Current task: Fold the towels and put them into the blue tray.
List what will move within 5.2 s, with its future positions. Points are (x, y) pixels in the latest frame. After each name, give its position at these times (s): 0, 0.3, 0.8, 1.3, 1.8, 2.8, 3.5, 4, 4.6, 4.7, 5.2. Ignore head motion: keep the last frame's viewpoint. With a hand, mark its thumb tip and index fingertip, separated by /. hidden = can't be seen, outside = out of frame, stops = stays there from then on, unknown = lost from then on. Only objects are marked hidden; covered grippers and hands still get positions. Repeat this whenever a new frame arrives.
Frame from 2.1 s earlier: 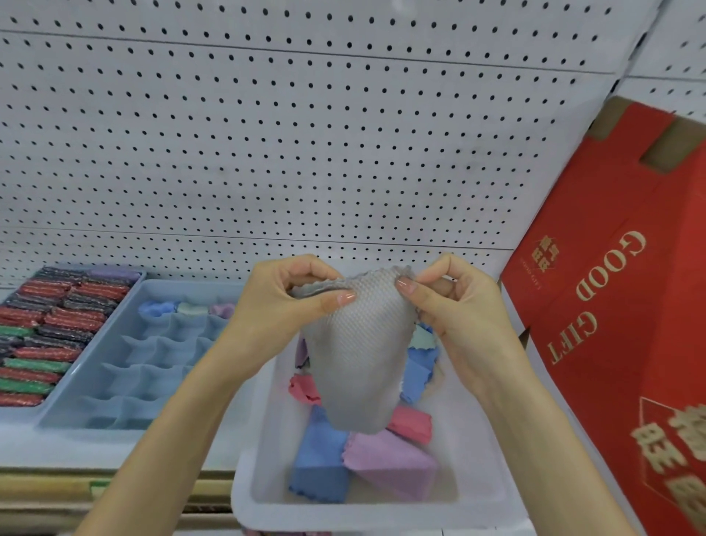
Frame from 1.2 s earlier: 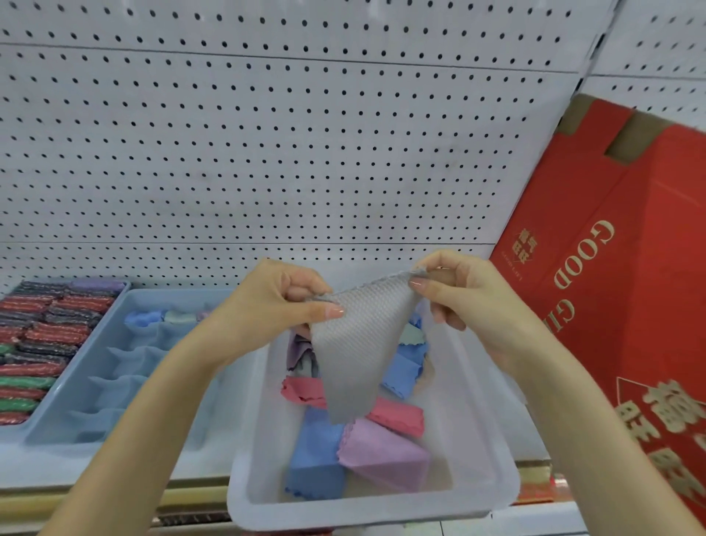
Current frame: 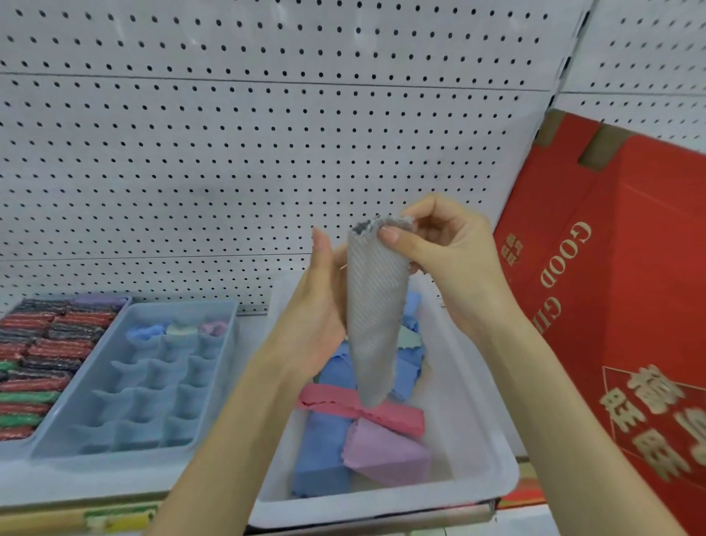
grey towel: (376, 309) (380, 315) (337, 283) (337, 293) (344, 324) (355, 268) (347, 264) (331, 277) (247, 337) (222, 336) (79, 345)
left hand: (328, 223)/(398, 232) (395, 282)/(405, 269) (336, 250)/(361, 219) (334, 256)/(352, 253) (332, 311)/(342, 302) (336, 262)/(333, 234) (340, 256)/(328, 229) (321, 265)/(297, 223) (240, 334)/(223, 309) (215, 334)/(193, 307) (70, 324)/(71, 319)
right hand: (377, 234)/(401, 232) (375, 217)/(394, 213) (363, 305)/(378, 303) (349, 305)/(354, 307) (352, 307)/(343, 293) (361, 265)/(366, 250) (363, 278)/(373, 266) (345, 294)/(341, 292) (257, 340)/(251, 331) (233, 339)/(226, 327) (95, 334)/(76, 333)

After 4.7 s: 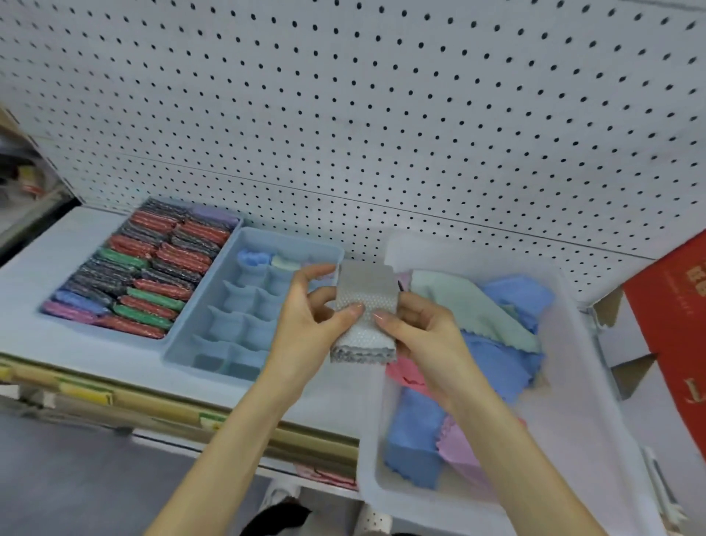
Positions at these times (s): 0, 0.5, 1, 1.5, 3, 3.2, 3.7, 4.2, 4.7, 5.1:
grey towel: (366, 311) (234, 290) (193, 271) (208, 282) (240, 273) (243, 277) stops
coral pink towel: (408, 375) (408, 375) (408, 375) (408, 375) (408, 375) (408, 375) (408, 375) (408, 375) (426, 398) (453, 360)
left hand: (359, 306)/(338, 269) (222, 261)/(223, 256) (190, 285)/(192, 244) (199, 275)/(204, 288) (164, 270)/(192, 277) (164, 273)/(195, 278) (178, 267)/(206, 277) (398, 352)/(413, 362) (399, 357)/(418, 348) (449, 340)/(430, 336)
right hand: (375, 315)/(369, 299) (248, 280)/(234, 278) (197, 298)/(204, 251) (215, 274)/(219, 275) (244, 273)/(248, 268) (241, 280)/(247, 274) (261, 257)/(257, 259) (474, 407)/(469, 396) (438, 386)/(456, 386) (499, 355)/(514, 353)

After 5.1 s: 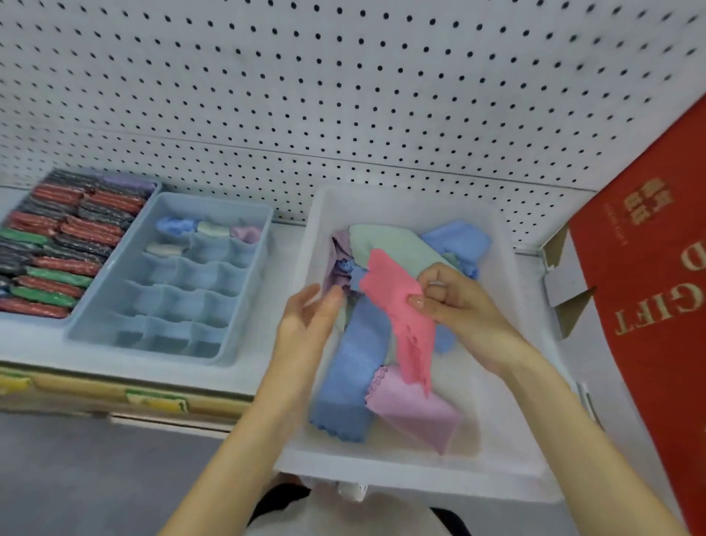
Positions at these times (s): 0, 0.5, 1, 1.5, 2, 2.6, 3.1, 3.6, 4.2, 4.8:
coral pink towel: (404, 315) (417, 318) (439, 376) (441, 381) (437, 372) (457, 336) (435, 293) (414, 349) (423, 322) (406, 307)
left hand: (344, 290)/(336, 288) (411, 269)/(428, 251) (460, 305)/(452, 303) (472, 327)/(470, 324) (464, 333)/(460, 298) (477, 286)/(474, 264) (426, 244)/(448, 251) (418, 298)/(431, 290) (432, 292)/(433, 284) (405, 309)/(412, 282)
right hand: (406, 302)/(420, 298) (432, 328)/(445, 308) (483, 315)/(475, 286) (473, 339)/(490, 316) (460, 296)/(483, 298) (474, 260)/(509, 262) (453, 316)/(452, 314) (431, 293)/(431, 293) (439, 296)/(445, 292) (412, 333)/(418, 284)

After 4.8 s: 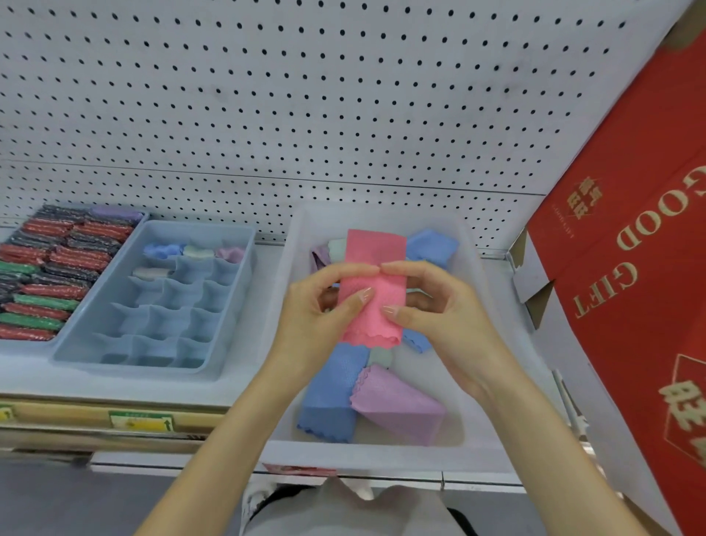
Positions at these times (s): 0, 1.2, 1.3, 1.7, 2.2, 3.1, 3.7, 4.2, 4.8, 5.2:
coral pink towel: (373, 290) (186, 306) (173, 309) (153, 325) (136, 325) (126, 313) (131, 288) (140, 274) (184, 258) (189, 274)
left hand: (372, 293)/(375, 266) (191, 276)/(196, 262) (172, 281)/(190, 272) (152, 295)/(166, 297) (115, 302)/(147, 302) (114, 307)/(128, 302) (116, 291)/(100, 288) (127, 283)/(136, 276) (75, 255)/(90, 262) (75, 271)/(114, 282)
right hand: (381, 314)/(382, 268) (194, 282)/(211, 275) (185, 284)/(202, 274) (164, 292)/(178, 278) (145, 310)/(154, 304) (121, 318)/(128, 297) (120, 289)/(139, 278) (123, 265)/(143, 268) (183, 258)/(186, 256) (190, 266)/(194, 267)

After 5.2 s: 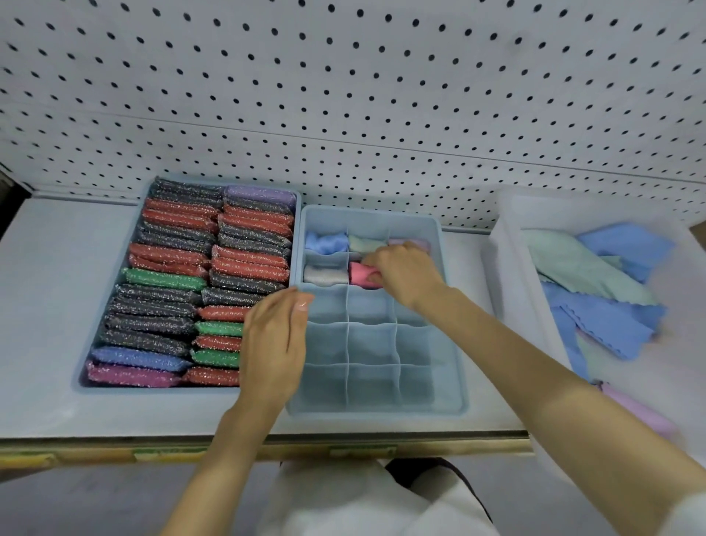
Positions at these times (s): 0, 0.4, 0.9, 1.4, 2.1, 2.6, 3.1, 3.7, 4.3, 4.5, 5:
lilac towel: (642, 411) (642, 411) (642, 411) (628, 428) outside outside outside outside outside outside outside
left hand: (297, 298)/(311, 298) (297, 295)/(312, 299) (536, 339)/(545, 351) (630, 374)/(626, 384) outside outside outside outside outside outside outside
right hand: (373, 267)/(370, 267) (371, 262)/(380, 280) (640, 316)/(620, 310) (625, 417)/(636, 411) outside outside outside outside outside outside outside

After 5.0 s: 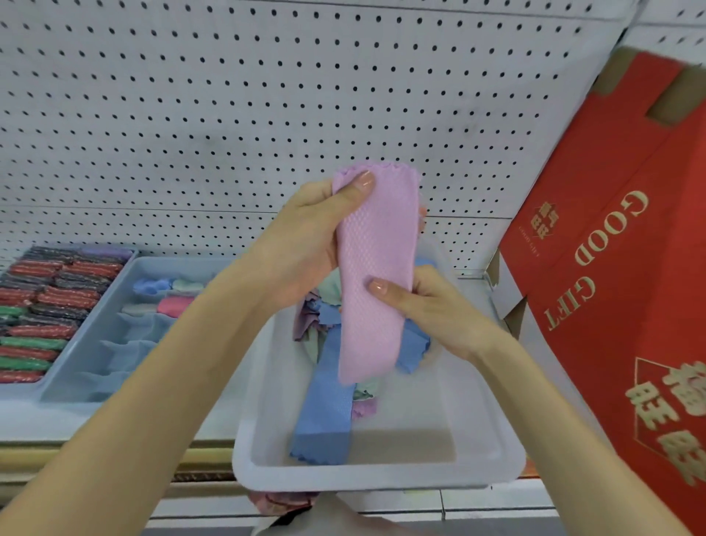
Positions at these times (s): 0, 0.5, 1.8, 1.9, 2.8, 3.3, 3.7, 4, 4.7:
lilac towel: (375, 271) (387, 319) (374, 354) (375, 354) (357, 359) (360, 357) (348, 345) (306, 348) (151, 311)
left hand: (367, 182)/(394, 194) (378, 302)/(386, 298) (394, 361)/(393, 335) (392, 356)/(396, 344) (361, 345)/(363, 331) (361, 360)/(368, 345) (325, 354)/(338, 340) (305, 353)/(301, 334) (139, 299)/(162, 298)
right hand: (373, 287)/(357, 301) (385, 272)/(369, 290) (386, 296)/(379, 300) (386, 294)/(378, 294) (377, 364)/(380, 366) (372, 355)/(374, 352) (364, 358)/(352, 350) (312, 365)/(313, 341) (155, 329)/(168, 315)

